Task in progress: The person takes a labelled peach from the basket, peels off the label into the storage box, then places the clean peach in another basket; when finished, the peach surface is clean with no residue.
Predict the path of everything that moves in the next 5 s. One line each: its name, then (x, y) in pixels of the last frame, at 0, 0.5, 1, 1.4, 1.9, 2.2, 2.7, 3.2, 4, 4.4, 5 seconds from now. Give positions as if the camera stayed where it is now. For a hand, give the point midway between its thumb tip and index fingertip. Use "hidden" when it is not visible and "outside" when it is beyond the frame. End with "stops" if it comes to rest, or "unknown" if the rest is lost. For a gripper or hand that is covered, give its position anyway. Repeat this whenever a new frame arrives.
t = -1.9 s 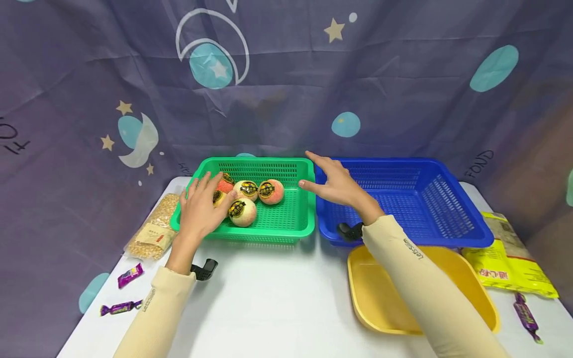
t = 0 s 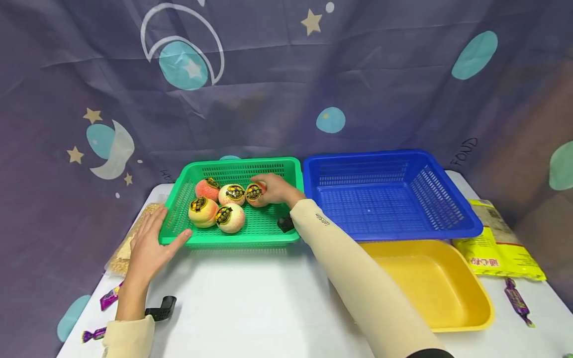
pink-red peach: (257, 194) (256, 197) (256, 202) (259, 203) (254, 195) (261, 197) (288, 244) (286, 286) (297, 290) (299, 292) (302, 292)
round black and gold label: (253, 192) (251, 195) (249, 201) (253, 201) (249, 192) (257, 193) (286, 243) (282, 285) (295, 288) (298, 292) (304, 293)
left hand: (184, 219) (182, 218) (182, 218) (182, 218) (183, 218) (186, 216) (237, 231) (275, 281) (293, 287) (306, 292) (310, 295)
right hand: (261, 191) (260, 199) (261, 201) (260, 201) (256, 196) (263, 197) (289, 243) (286, 289) (300, 292) stops

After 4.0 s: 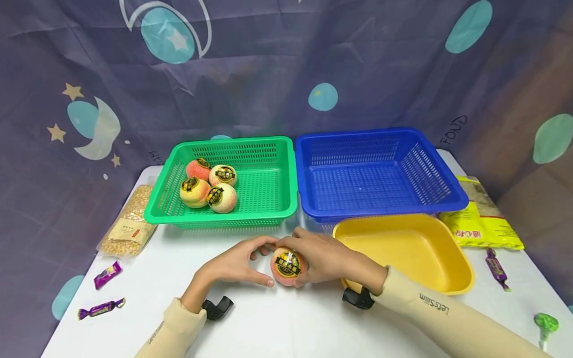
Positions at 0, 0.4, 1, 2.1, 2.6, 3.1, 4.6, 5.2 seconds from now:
pink-red peach: (289, 266) (290, 267) (294, 268) (291, 262) (290, 262) (289, 262) (301, 184) (340, 139)
round black and gold label: (287, 264) (289, 267) (294, 268) (353, 244) (353, 252) (350, 255) stops
left hand: (286, 264) (298, 268) (301, 271) (299, 262) (299, 262) (298, 262) (308, 182) (349, 135)
right hand: (292, 269) (297, 268) (294, 266) (360, 240) (367, 253) (366, 254) (441, 185) (443, 187)

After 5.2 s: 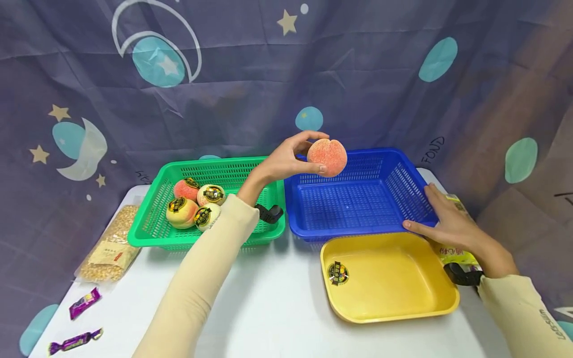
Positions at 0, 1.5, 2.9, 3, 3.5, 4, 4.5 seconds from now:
pink-red peach: (327, 158) (353, 214) (385, 217) stops
left hand: (335, 154) (366, 217) (384, 208) (382, 203) (336, 193) (231, 196) (183, 211)

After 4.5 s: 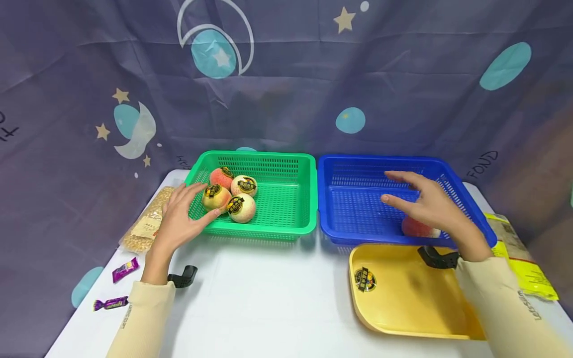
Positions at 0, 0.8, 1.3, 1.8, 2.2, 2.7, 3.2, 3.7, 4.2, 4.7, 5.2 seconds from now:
pale yellow peach: (242, 208) (242, 208) (242, 208) (242, 208) (240, 210) (248, 211) (251, 208) (262, 198) (293, 225) (295, 271) (298, 282)
round black and gold label: (235, 205) (235, 205) (235, 205) (235, 205) (233, 209) (242, 205) (248, 202) (262, 190) (296, 219) (295, 267) (296, 278)
left hand: (220, 198) (201, 201) (200, 202) (199, 202) (199, 202) (200, 202) (199, 202) (200, 202) (213, 198) (257, 247) (272, 270)
right hand: (392, 188) (288, 180) (265, 183) (252, 197) (244, 206) (254, 209) (254, 206) (268, 196) (300, 224) (300, 271) (302, 282)

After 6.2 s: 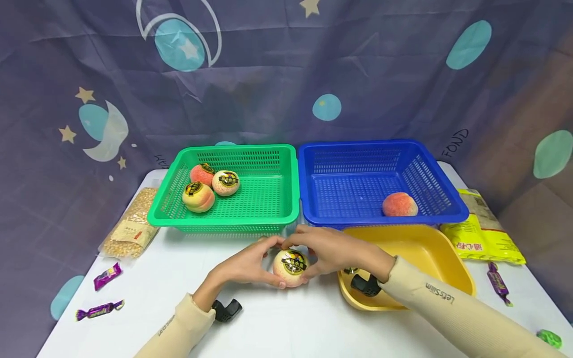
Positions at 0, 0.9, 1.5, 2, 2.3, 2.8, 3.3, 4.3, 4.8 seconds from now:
pale yellow peach: (291, 267) (291, 269) (289, 268) (290, 268) (290, 269) (290, 268) (289, 269) (283, 267) (276, 233)
round black and gold label: (294, 263) (295, 267) (308, 259) (355, 253) (377, 262) stops
left hand: (295, 268) (297, 271) (295, 268) (296, 269) (296, 269) (296, 268) (295, 269) (288, 266) (280, 230)
right hand: (298, 267) (296, 263) (310, 250) (360, 245) (382, 254) (384, 257) (386, 255) (438, 199) (448, 196)

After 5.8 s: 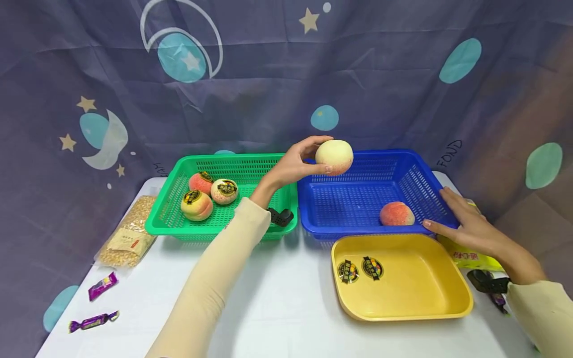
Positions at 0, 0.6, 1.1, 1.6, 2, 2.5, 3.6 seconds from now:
pale yellow peach: (334, 157) (367, 169) (368, 190) (364, 206) (360, 206) stops
left hand: (341, 153) (376, 166) (379, 189) (375, 206) (373, 203) (372, 196) (244, 187)

